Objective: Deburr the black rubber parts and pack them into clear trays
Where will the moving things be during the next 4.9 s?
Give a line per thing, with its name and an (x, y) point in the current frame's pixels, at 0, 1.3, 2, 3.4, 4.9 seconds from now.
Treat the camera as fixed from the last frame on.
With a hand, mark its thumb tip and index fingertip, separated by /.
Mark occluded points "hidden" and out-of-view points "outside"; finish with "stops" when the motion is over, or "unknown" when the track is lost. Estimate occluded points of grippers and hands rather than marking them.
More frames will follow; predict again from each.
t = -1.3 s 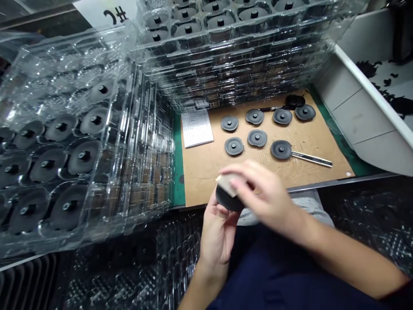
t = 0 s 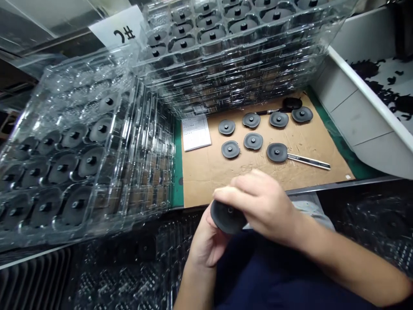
black rubber diaphragm part: (228, 214) hidden (194, 220) (199, 236) (267, 222)
small off-white deburring pad: hidden hidden (227, 190) (161, 230) (225, 178)
right hand: (231, 197)/(217, 197) (239, 199)/(223, 198) (232, 189)/(224, 185) (189, 211)/(179, 208) (282, 227)/(270, 214)

